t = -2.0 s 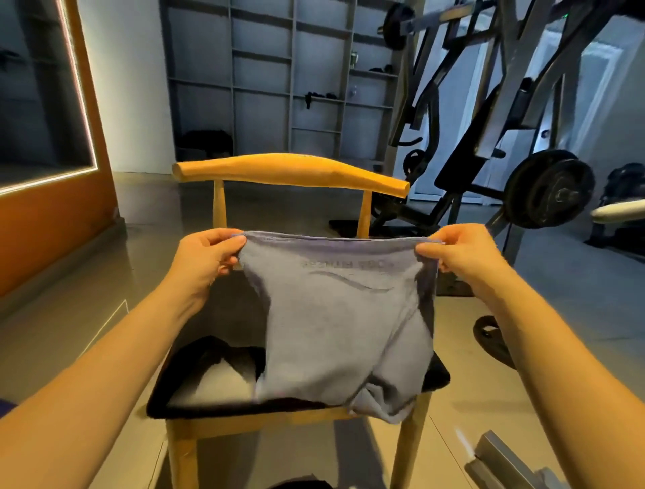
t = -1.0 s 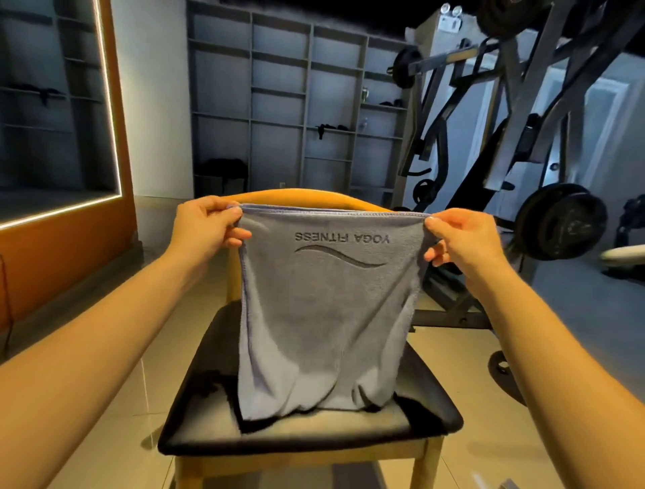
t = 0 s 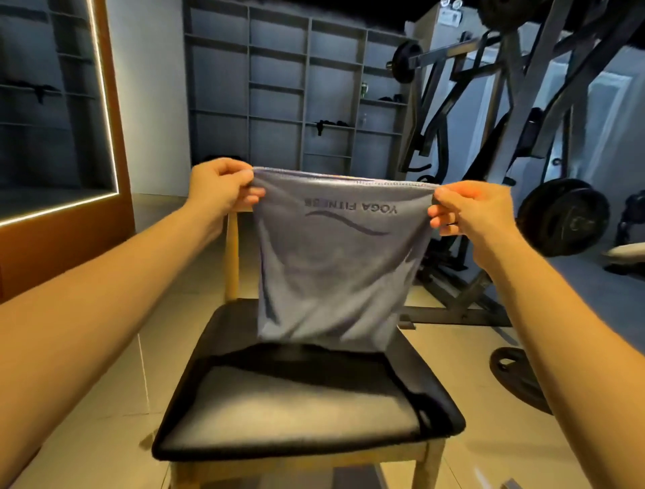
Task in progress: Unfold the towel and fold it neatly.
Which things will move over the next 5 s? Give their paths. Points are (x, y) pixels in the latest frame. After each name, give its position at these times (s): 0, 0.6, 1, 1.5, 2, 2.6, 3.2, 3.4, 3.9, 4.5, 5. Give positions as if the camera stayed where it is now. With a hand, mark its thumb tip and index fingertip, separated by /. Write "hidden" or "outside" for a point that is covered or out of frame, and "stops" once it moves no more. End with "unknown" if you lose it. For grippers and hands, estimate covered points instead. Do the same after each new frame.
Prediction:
blue-grey towel: (335, 260) (319, 365) (315, 392) (320, 403) (320, 407) (318, 399) (322, 392) (322, 400) (319, 400) (326, 399) (329, 394)
left hand: (250, 177)/(253, 175) (225, 409)/(226, 414) (221, 447)/(219, 454) (267, 379)/(257, 388) (278, 316)/(278, 308) (279, 313)/(272, 318) (271, 302)/(261, 299) (268, 317)/(267, 311) (276, 327)/(269, 330) (265, 318)/(264, 321) (259, 302)/(259, 307)
right hand: (437, 194)/(433, 197) (414, 404)/(412, 414) (414, 449)/(413, 457) (411, 408)/(415, 418) (376, 320)/(378, 326) (384, 317)/(383, 321) (384, 317)/(382, 321) (384, 320)/(383, 320) (367, 325)/(372, 333) (371, 319)/(376, 326) (374, 324)/(377, 328)

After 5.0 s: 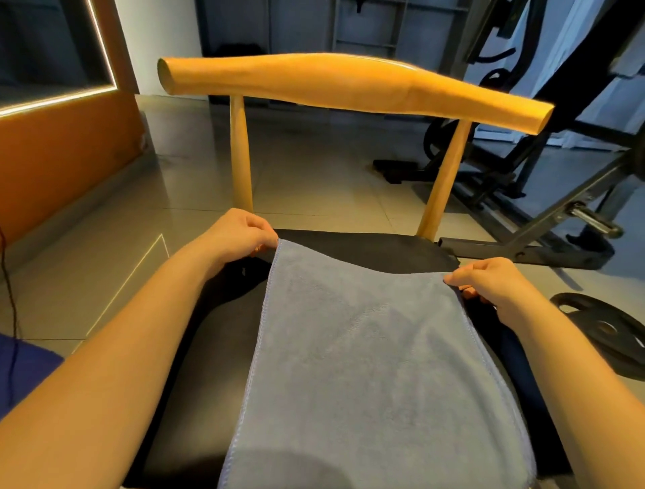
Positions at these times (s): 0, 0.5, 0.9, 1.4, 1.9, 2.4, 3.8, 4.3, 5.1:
blue-grey towel: (375, 373) (365, 375) (356, 360) (362, 315) (369, 351) (372, 367) (360, 346) (363, 352) (361, 360)
left hand: (279, 240)/(279, 247) (283, 250)/(283, 259) (277, 241)/(272, 236) (272, 210)/(271, 203) (252, 308)/(251, 311) (232, 369)/(225, 379) (264, 282)/(252, 302) (311, 320)/(299, 290) (292, 335)/(248, 345)
right hand: (444, 280)/(447, 285) (445, 276)/(447, 279) (452, 260)/(448, 264) (452, 224)/(449, 222) (490, 313)/(481, 307) (506, 370)/(494, 368) (452, 302)/(461, 323) (444, 285)/(446, 278) (444, 358)/(482, 372)

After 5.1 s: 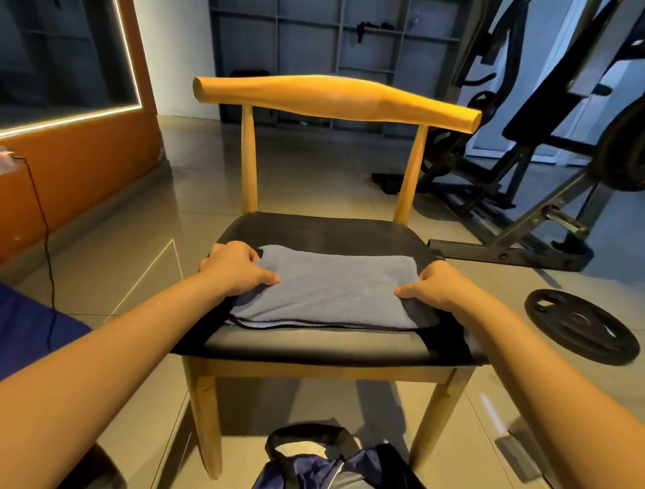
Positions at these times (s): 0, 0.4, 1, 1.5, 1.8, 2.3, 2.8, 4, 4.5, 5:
blue-grey towel: (333, 290) (331, 276) (319, 289) (354, 280) (355, 274) (360, 275) (358, 280) (338, 286) stops
left hand: (283, 274)/(250, 278) (255, 241)/(247, 243) (250, 277)/(235, 277) (310, 236)/(300, 225) (359, 334)/(346, 318) (355, 321)/(350, 325) (378, 354)/(357, 331) (329, 354)/(324, 338) (311, 317)/(309, 326) (309, 324)/(318, 325)
right hand: (395, 290)/(420, 296) (403, 289)/(413, 287) (375, 268)/(388, 272) (408, 290)/(412, 299) (412, 286)/(412, 298) (414, 288)/(415, 296) (421, 290)/(422, 296) (382, 332)/(378, 328) (379, 317)/(391, 331) (379, 319)/(382, 321)

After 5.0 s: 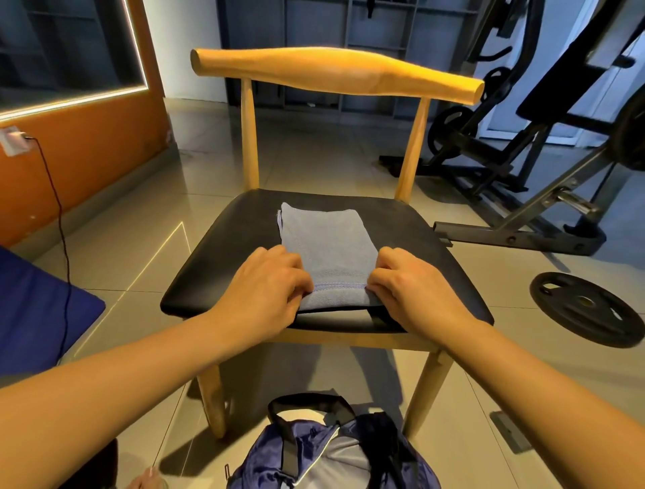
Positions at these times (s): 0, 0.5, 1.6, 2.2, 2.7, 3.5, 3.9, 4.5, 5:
blue-grey towel: (329, 257) (329, 250) (320, 233) (323, 245) (323, 248) (331, 251) (329, 248) stops
left hand: (303, 291)/(311, 292) (308, 275)/(306, 285) (313, 251)/(306, 254) (300, 244)/(295, 249) (307, 246)/(306, 244) (315, 245)/(315, 230) (318, 233)/(324, 238) (326, 225)/(324, 237) (324, 243)/(313, 238)
right hand: (371, 288)/(374, 291) (369, 283)/(370, 285) (350, 247)/(363, 263) (350, 258)/(348, 252) (340, 269)/(345, 254) (345, 240)/(362, 258) (334, 253)/(341, 243) (344, 234)/(345, 242) (343, 238)/(361, 215)

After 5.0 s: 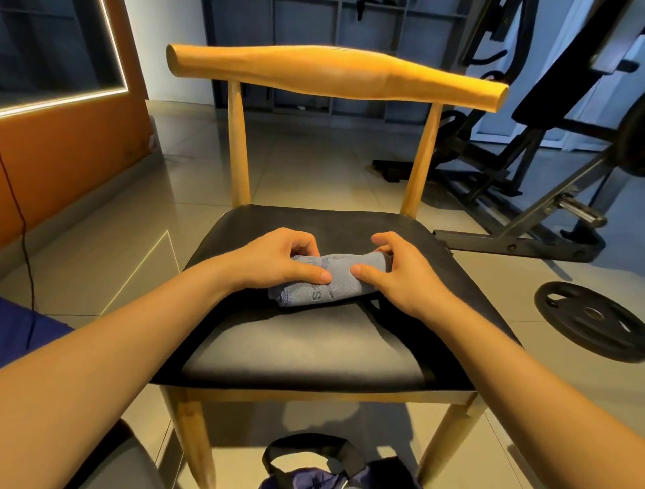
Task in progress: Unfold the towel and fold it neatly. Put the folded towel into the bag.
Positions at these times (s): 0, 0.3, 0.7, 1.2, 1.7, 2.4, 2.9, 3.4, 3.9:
blue-grey towel: (335, 278) (341, 273) (390, 290) (426, 378) outside outside outside outside outside
navy duffel bag: (335, 470) (335, 470) (335, 470) (335, 470) (335, 470) (335, 470) (335, 470) outside outside
left hand: (330, 278)/(316, 270) (334, 265)/(322, 259) (374, 306)/(354, 289) (409, 405)/(384, 403) (432, 424)/(414, 411) (340, 451)/(332, 460) outside outside (290, 470)/(287, 473)
right hand: (352, 269)/(371, 239) (385, 251)/(407, 255) (407, 255)/(396, 246) (401, 308)/(409, 278) (389, 472)/(383, 421) outside outside outside outside

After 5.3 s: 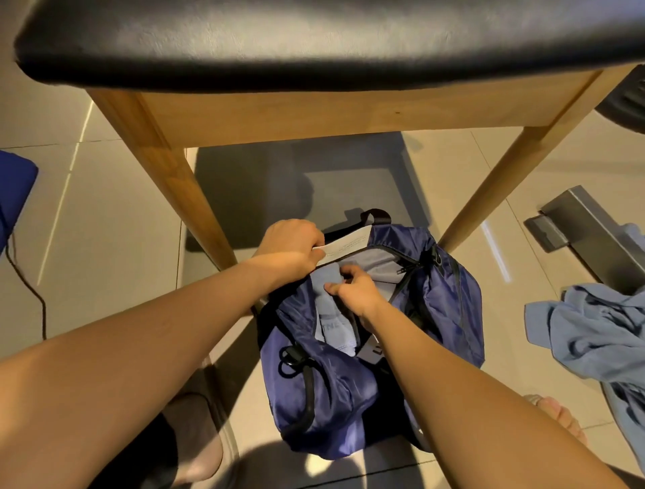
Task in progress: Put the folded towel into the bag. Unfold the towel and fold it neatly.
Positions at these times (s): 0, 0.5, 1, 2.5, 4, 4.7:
blue-grey towel: (334, 311) (333, 310) (329, 306) (356, 288) hidden hidden
navy duffel bag: (368, 338) (369, 335) (367, 337) (389, 270) stops
blue-grey towel: (593, 333) (593, 333) (593, 333) outside hidden hidden
left hand: (322, 249)/(318, 252) (328, 238)/(324, 240) (321, 242)/(319, 245) (618, 344)/(605, 331) unknown
right hand: (329, 286)/(341, 270) (325, 295)/(328, 285) (330, 290)/(336, 280) outside unknown

